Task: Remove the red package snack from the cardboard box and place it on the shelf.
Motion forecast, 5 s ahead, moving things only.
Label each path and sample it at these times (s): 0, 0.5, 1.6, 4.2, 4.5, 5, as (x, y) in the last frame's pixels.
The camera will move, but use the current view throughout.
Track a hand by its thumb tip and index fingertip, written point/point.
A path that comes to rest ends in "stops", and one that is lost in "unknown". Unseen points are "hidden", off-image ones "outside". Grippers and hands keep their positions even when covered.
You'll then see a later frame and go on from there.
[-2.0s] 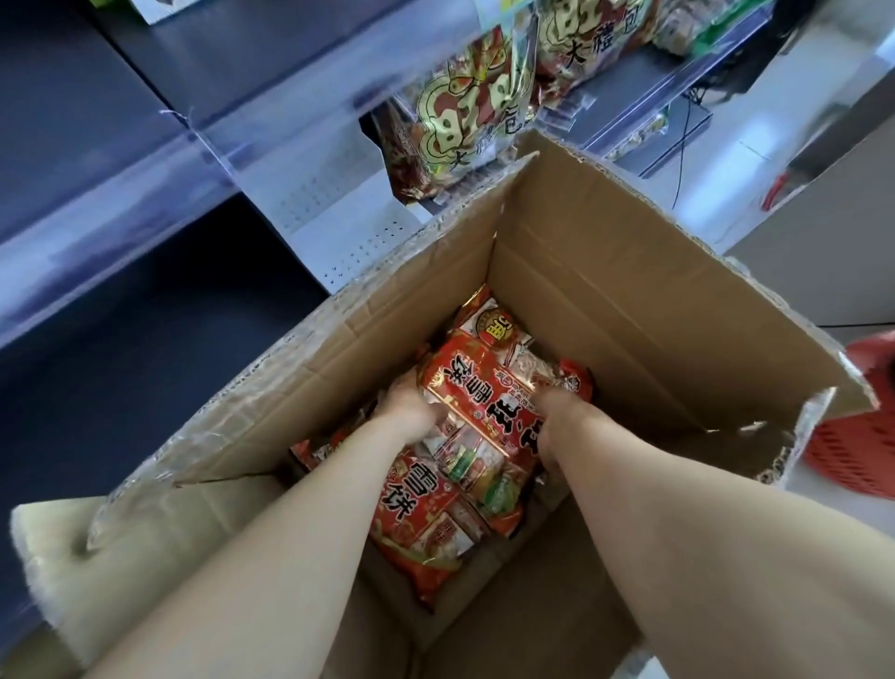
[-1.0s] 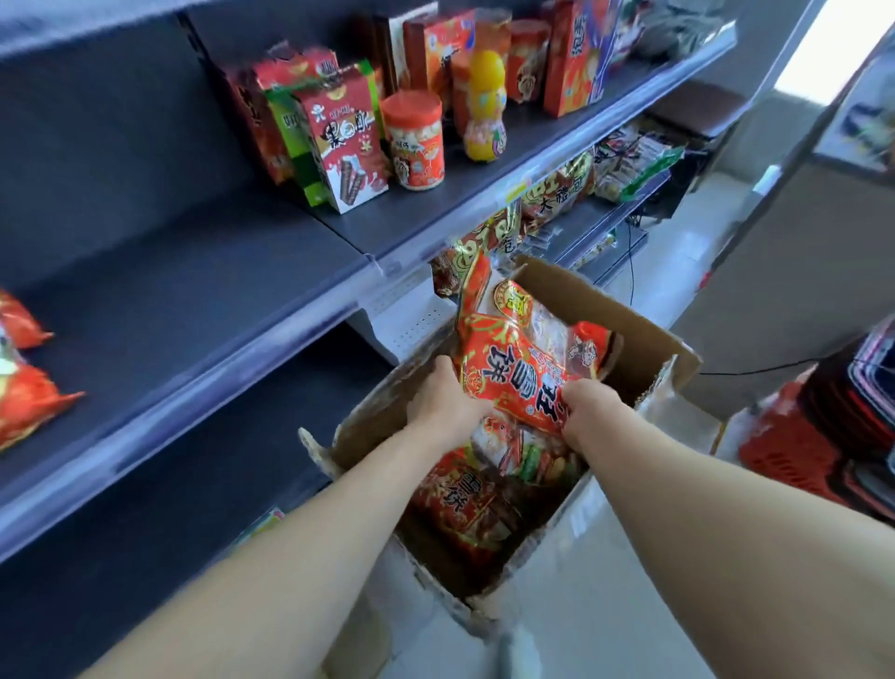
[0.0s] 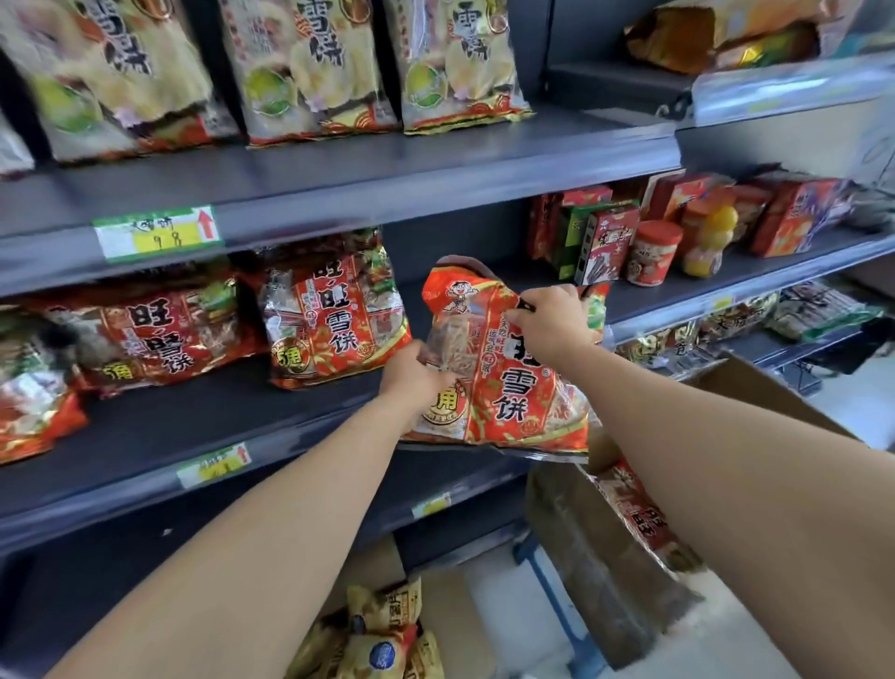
red rice cracker bag: (501, 367) (496, 266) (470, 247) hidden (474, 231) (474, 231)
red rice cracker bag: (640, 512) (640, 512) (640, 512) (724, 439) (715, 354) (529, 307)
left hand: (455, 373)/(442, 360) (445, 290)/(446, 289) (430, 283)/(399, 263) (679, 429)/(659, 418) (655, 349)/(639, 344) (473, 320)/(475, 325)
right hand: (512, 306)/(523, 323) (523, 297)/(565, 281) (476, 282)/(475, 267) (759, 438)/(754, 444) (768, 338)/(766, 342) (574, 300)/(587, 266)

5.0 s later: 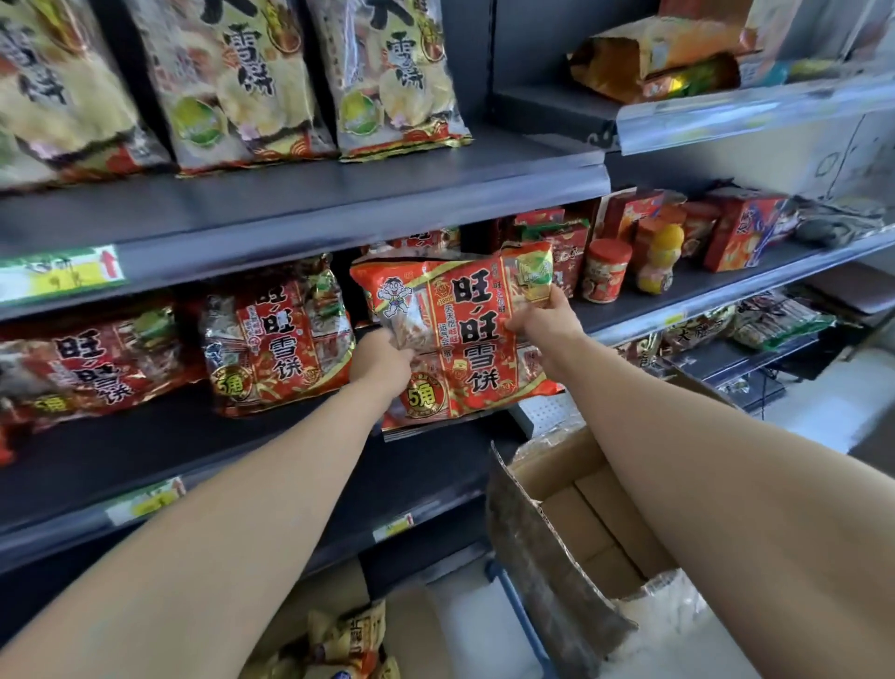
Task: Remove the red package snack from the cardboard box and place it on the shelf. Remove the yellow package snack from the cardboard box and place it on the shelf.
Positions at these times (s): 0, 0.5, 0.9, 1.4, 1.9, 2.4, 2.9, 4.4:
red rice cracker bag: (459, 336) (445, 289) (422, 287) (423, 282) (424, 275) (411, 282) (411, 282) hidden
left hand: (407, 349)/(407, 354) (391, 305)/(394, 308) (382, 299)/(378, 292) (393, 310)/(365, 297) (395, 316)/(402, 312) (269, 383)/(284, 376) (147, 520)/(166, 507) outside/(341, 660)
right hand: (508, 326)/(523, 292) (472, 282)/(493, 255) (446, 292)/(469, 260) (439, 307)/(472, 283) (441, 317)/(431, 323) (345, 367)/(345, 353) (233, 497)/(242, 480) (362, 637)/(376, 627)

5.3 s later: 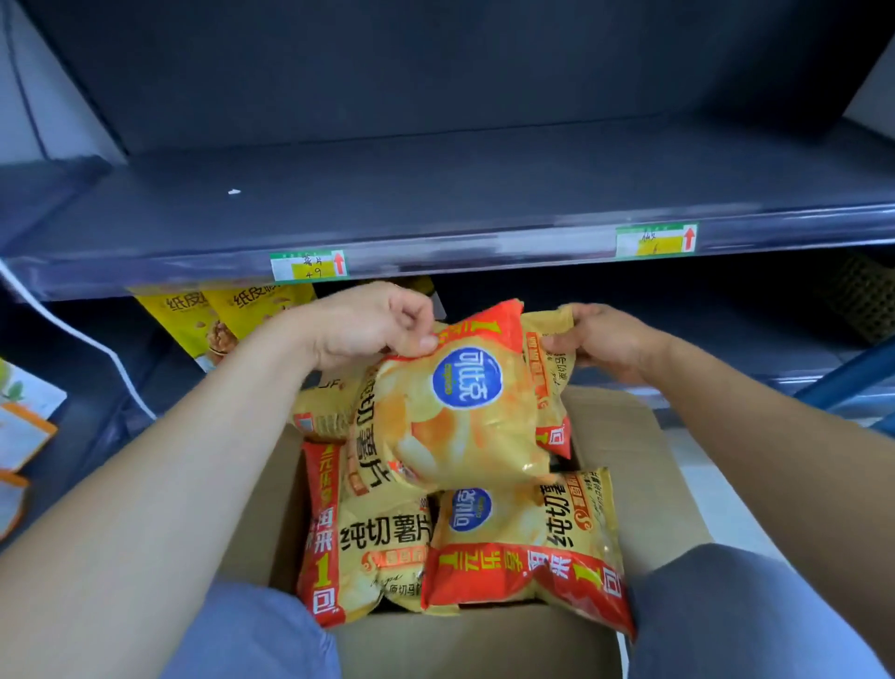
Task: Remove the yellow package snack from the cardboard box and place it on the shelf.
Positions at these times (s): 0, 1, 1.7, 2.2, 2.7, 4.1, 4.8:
yellow potato chip bag: (450, 413) (221, 107) (241, 117) (248, 99) (251, 91) (192, 69) (192, 69)
yellow potato chip bag: (545, 378) (378, 89) (345, 101) (344, 83) (342, 74) (269, 53) (269, 53)
yellow potato chip bag: (329, 406) (329, 406) hidden hidden hidden (365, 416) (346, 378)
yellow potato chip bag: (529, 543) hidden hidden hidden hidden (521, 542) (504, 431)
left hand: (431, 354)/(415, 346) (153, 90)/(151, 108) (269, 169)/(213, 107) (264, 139)/(203, 84) (264, 147)/(212, 88) (361, 437)/(367, 384) (340, 351)/(325, 353)
right hand: (538, 345)/(536, 337) (425, 158)/(433, 151) (392, 178)/(381, 156) (405, 130)/(388, 120) (391, 143)/(401, 122) (482, 486)/(506, 453) (467, 344)/(458, 349)

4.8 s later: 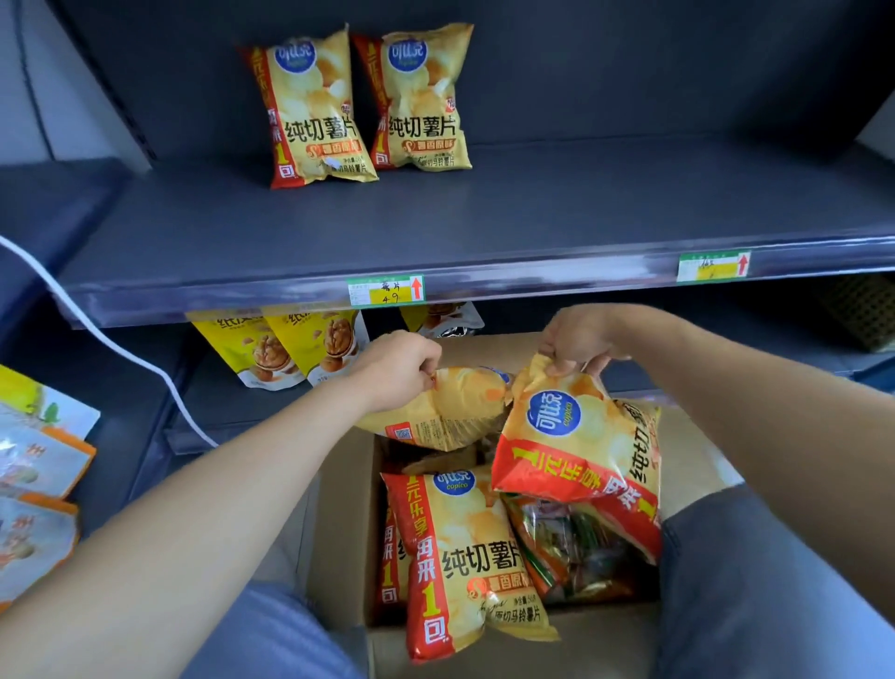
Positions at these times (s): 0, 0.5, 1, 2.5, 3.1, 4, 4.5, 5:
yellow potato chip bag: (441, 406) (383, 246) (292, 103) (315, 157) stops
yellow potato chip bag: (580, 448) (536, 277) (450, 123) (428, 149) stops
yellow potato chip bag: (468, 560) (468, 560) (468, 560) (468, 560) (458, 552) (359, 493) (368, 482) (365, 494)
yellow potato chip bag: (394, 556) (394, 556) (394, 556) (394, 556) (394, 556) (434, 539) (430, 546) (436, 536)
left hand: (426, 378)/(416, 381) (347, 218)/(333, 232) (260, 95)/(268, 88) (360, 197)/(363, 194) (416, 502)/(394, 473) (318, 444)/(318, 429) (354, 450)/(319, 439) (350, 477)/(341, 462)
right hand: (552, 371)/(542, 375) (541, 177)/(545, 171) (501, 40)/(499, 37) (436, 179)/(432, 193) (485, 440)/(493, 436) (437, 469)/(451, 461) (421, 467)/(449, 445) (427, 471)/(440, 454)

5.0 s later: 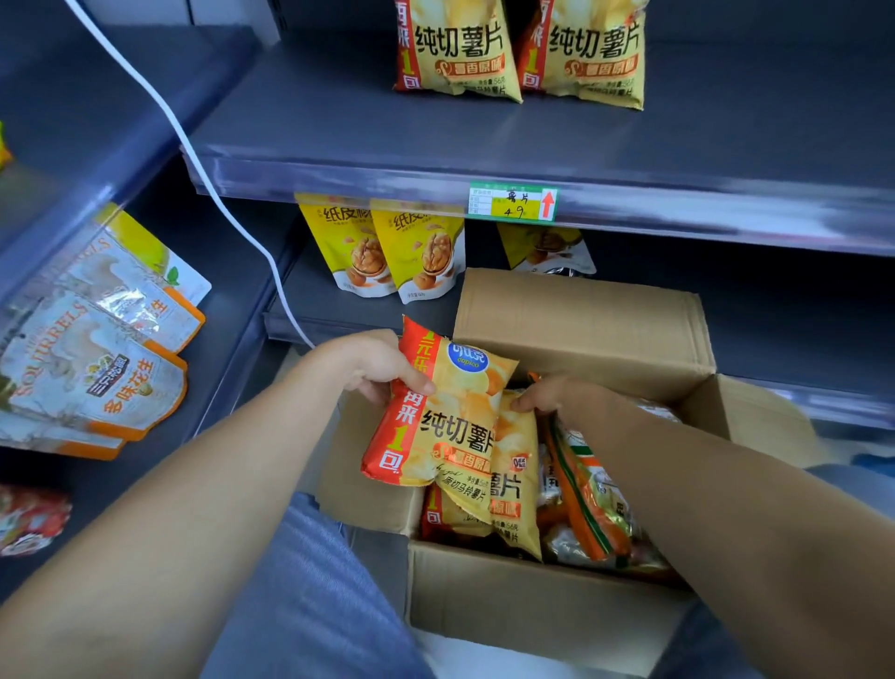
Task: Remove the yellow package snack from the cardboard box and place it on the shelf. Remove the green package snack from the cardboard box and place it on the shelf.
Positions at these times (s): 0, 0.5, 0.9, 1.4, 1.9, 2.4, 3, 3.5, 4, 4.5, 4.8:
yellow potato chip bag: (441, 416) (444, 343) (471, 111) (447, 1) (431, 65) (435, 64) (435, 43) (429, 57) stops
yellow potato chip bag: (503, 476) (531, 396) (604, 171) (616, 14) (612, 49) (604, 31) (611, 18) (599, 20) stops
green, white and orange cracker bag: (601, 483) (601, 483) (601, 483) (601, 483) (601, 483) (601, 483) (601, 483) (601, 483) (651, 470) (602, 450) (607, 383)
left hand: (432, 395)/(424, 379) (443, 314)/(451, 298) (443, 75)/(448, 38) outside (432, 56)/outside (433, 66)/(380, 1) (482, 38)/outside (581, 403)/(562, 383) (596, 435)/(574, 424) (560, 386)/(561, 376) (582, 324)/(614, 313)
right hand: (507, 410)/(521, 396) (539, 324)/(532, 328) (638, 43)/(620, 46) outside (610, 47)/outside (626, 32)/outside (685, 14)/outside (639, 394)/(641, 390) (656, 409)/(671, 408) (621, 388)/(639, 372) (629, 365)/(607, 296)

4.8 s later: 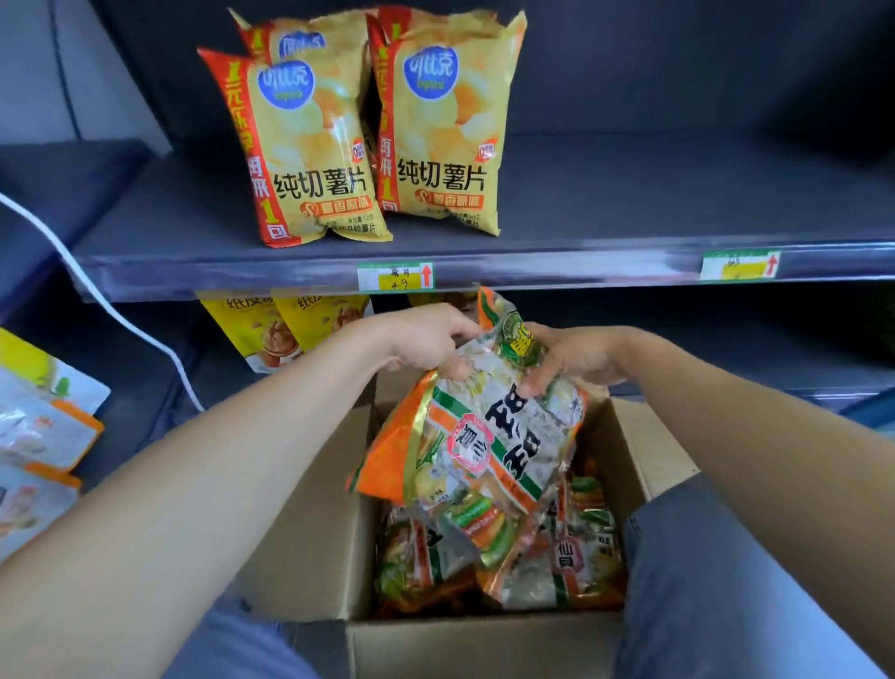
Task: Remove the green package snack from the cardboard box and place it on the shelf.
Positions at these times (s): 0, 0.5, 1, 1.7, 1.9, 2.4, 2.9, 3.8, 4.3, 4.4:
green, white and orange cracker bag: (480, 427) (620, 235) (726, 73) (688, 56) (686, 66) (686, 52) (678, 59) (643, 122) stops
green, white and orange cracker bag: (420, 553) (420, 553) (420, 553) (420, 553) (420, 553) (420, 553) (420, 553) (420, 553) (446, 510) (446, 508)
left hand: (467, 375)/(494, 361) (576, 144)/(571, 104) (636, 105)/(556, 63) (615, 102)/(586, 68) (619, 111)/(595, 80) (615, 123)/(612, 105) (596, 118)/(583, 94) (512, 344)/(522, 344) (426, 467)/(414, 466) (421, 483)/(407, 477)
right hand: (513, 405)/(493, 346) (655, 205)/(637, 208) (768, 66)/(770, 60) (706, 58)/(749, 19) (710, 106)/(738, 43) (721, 94)/(729, 50) (705, 134)/(729, 97) (533, 312)/(534, 313) (483, 472)/(493, 479) (479, 490)/(489, 493)

